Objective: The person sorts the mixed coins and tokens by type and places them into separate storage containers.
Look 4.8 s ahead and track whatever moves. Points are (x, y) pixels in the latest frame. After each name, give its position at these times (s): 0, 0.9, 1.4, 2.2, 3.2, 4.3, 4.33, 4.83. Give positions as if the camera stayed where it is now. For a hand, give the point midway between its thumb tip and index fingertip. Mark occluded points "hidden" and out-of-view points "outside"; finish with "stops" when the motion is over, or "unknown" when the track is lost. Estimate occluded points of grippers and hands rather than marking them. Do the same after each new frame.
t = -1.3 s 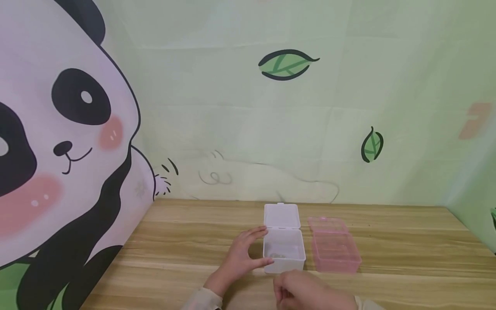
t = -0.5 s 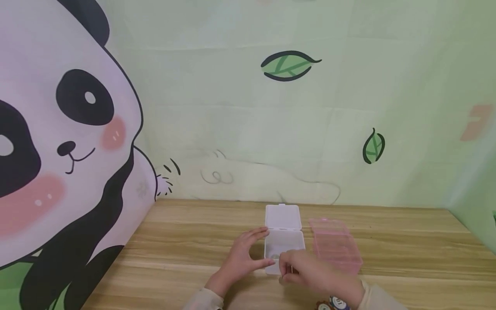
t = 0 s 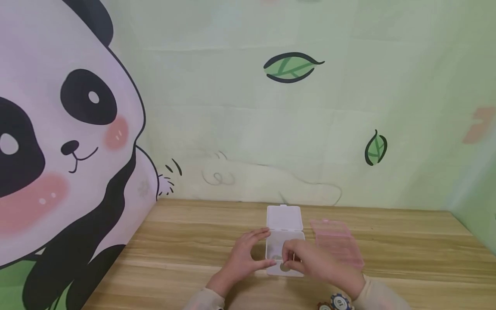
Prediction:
small silver coin: (284, 267) (281, 253) hidden hidden hidden hidden hidden (287, 257)
right hand: (279, 256) (277, 243) (276, 244) (278, 244) (276, 243) (279, 253) (278, 254) (276, 273)

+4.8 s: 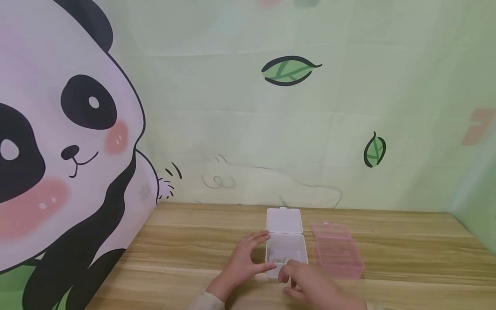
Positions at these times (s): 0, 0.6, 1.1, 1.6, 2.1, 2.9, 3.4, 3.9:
right hand: (277, 276) (274, 291) (272, 306) outside outside unknown

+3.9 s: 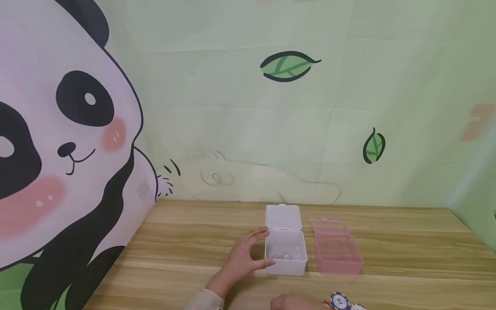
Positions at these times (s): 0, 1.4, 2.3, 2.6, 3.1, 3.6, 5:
small silver coin: hidden (284, 267) (282, 249) (279, 250) hidden hidden hidden

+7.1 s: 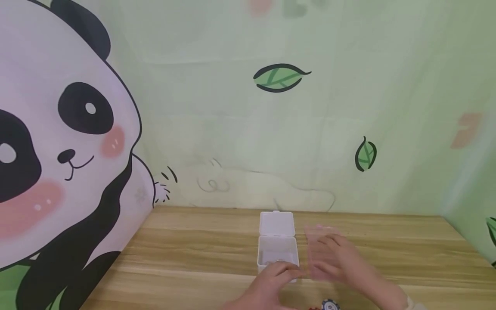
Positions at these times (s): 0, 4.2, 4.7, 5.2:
right hand: (307, 244) (334, 252) stops

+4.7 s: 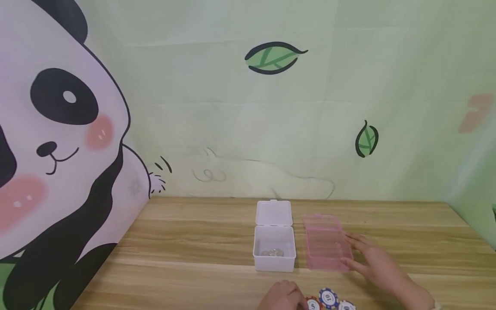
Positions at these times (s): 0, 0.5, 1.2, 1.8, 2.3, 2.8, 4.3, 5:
green poker chip: hidden (310, 304) (313, 263) (317, 244) (320, 241) (317, 248) stops
left hand: (299, 296) (297, 285) (303, 254) (307, 238) (309, 234) (310, 234) (311, 254) (309, 276)

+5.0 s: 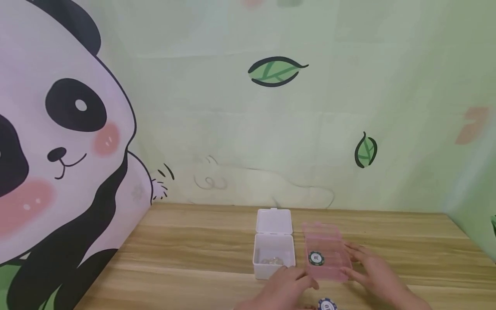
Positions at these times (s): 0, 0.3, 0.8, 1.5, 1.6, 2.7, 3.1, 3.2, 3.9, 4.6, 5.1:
red poker chip: hidden hidden hidden outside outside outside (314, 308) (314, 305) (317, 277) (317, 255) (322, 251)
left hand: (309, 287) (308, 289) (306, 296) (304, 300) (304, 300) (300, 296) (303, 292) (305, 291) (308, 267) (307, 248) (311, 245)

